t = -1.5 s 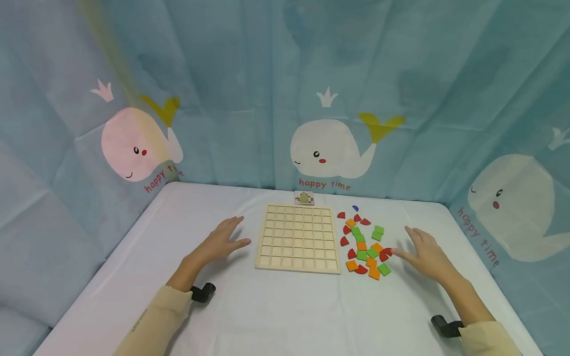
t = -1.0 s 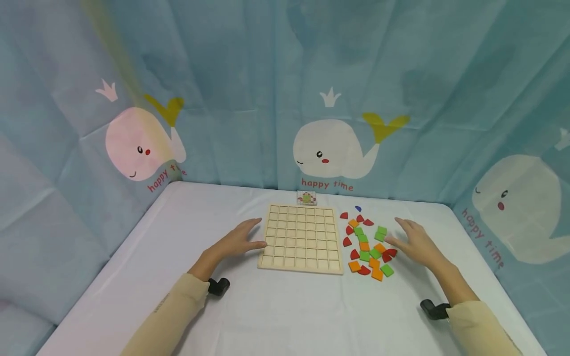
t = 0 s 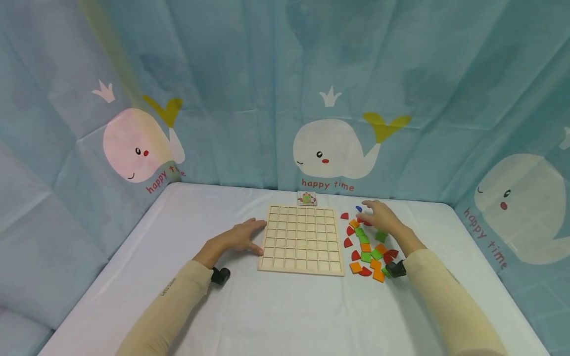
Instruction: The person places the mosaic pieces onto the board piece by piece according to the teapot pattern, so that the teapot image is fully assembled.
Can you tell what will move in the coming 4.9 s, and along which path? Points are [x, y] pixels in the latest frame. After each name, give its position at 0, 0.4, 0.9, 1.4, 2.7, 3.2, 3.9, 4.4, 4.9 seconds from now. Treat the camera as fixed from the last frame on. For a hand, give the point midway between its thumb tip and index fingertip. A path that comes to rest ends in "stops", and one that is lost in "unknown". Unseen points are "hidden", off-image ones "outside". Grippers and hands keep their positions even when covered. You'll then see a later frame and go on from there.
blue semicircle mosaic piece: [359, 209] [359, 209] [359, 207] [359, 207] [335, 203] [322, 203] [306, 208] [301, 211] [300, 213]
right hand: [357, 211] [353, 208] [355, 211] [355, 212] [330, 204] [318, 205] [300, 210] [299, 214] [295, 214]

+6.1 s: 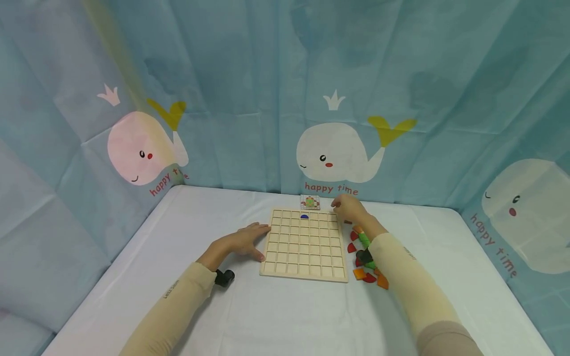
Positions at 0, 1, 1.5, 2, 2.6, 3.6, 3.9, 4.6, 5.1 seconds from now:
red quarter-circle mosaic piece: hidden [348, 220] [348, 220] [347, 219] [340, 215] [314, 214] [306, 215] [298, 218] [295, 221]
right hand: [328, 209] [345, 222] [345, 222] [344, 222] [337, 216] [309, 216] [302, 218] [292, 220] [291, 222]

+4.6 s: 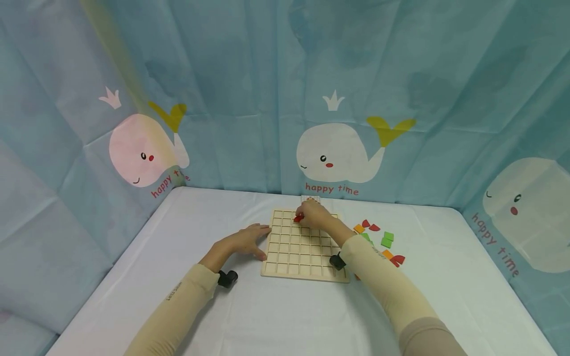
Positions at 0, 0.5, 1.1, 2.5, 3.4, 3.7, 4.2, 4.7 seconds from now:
right hand: [293, 220] [292, 223] [291, 224] [342, 226] [360, 232] stops

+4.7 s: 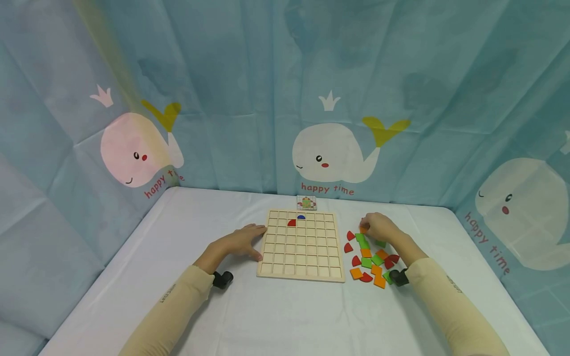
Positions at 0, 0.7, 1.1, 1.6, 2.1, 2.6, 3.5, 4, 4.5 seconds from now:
orange square mosaic piece: [364, 229] [363, 228] [356, 226] [332, 225] [316, 223] [304, 223] stops
right hand: [358, 231] [358, 231] [349, 228] [325, 226] [309, 225] [297, 225] [300, 226] [311, 217] [335, 213]

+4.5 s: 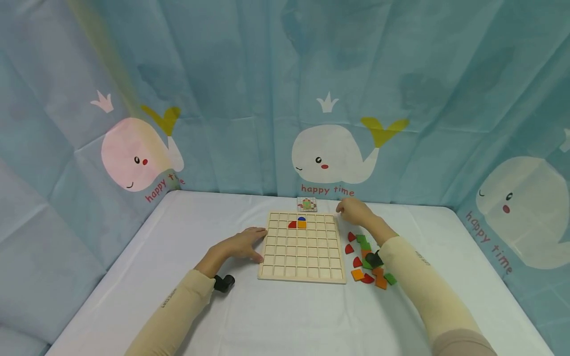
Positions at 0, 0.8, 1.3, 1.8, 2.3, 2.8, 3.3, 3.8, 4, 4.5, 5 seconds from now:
red quarter-circle mosaic piece: hidden hidden [373, 228] [374, 227] [375, 225] [375, 226] [369, 221] [359, 218] [354, 217] [339, 215] [325, 214]
right hand: [335, 214] [367, 231] [368, 233] [370, 232] [370, 233] [369, 231] [361, 225] [351, 221] [346, 220] [331, 218] [317, 218]

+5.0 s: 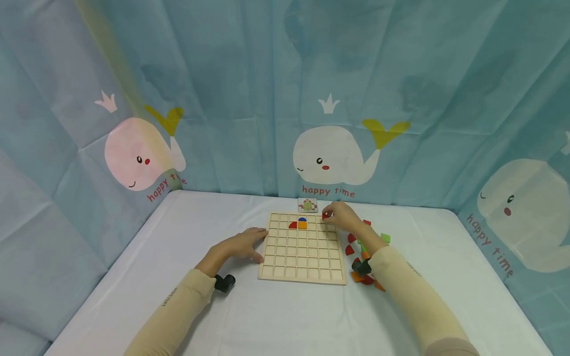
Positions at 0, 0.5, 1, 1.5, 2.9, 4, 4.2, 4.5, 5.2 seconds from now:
red quarter-circle mosaic piece: [326, 215] [315, 219] [312, 221] [311, 223] stops
right hand: [318, 218] [306, 224] [302, 226] [302, 227] [363, 232] [384, 242] stops

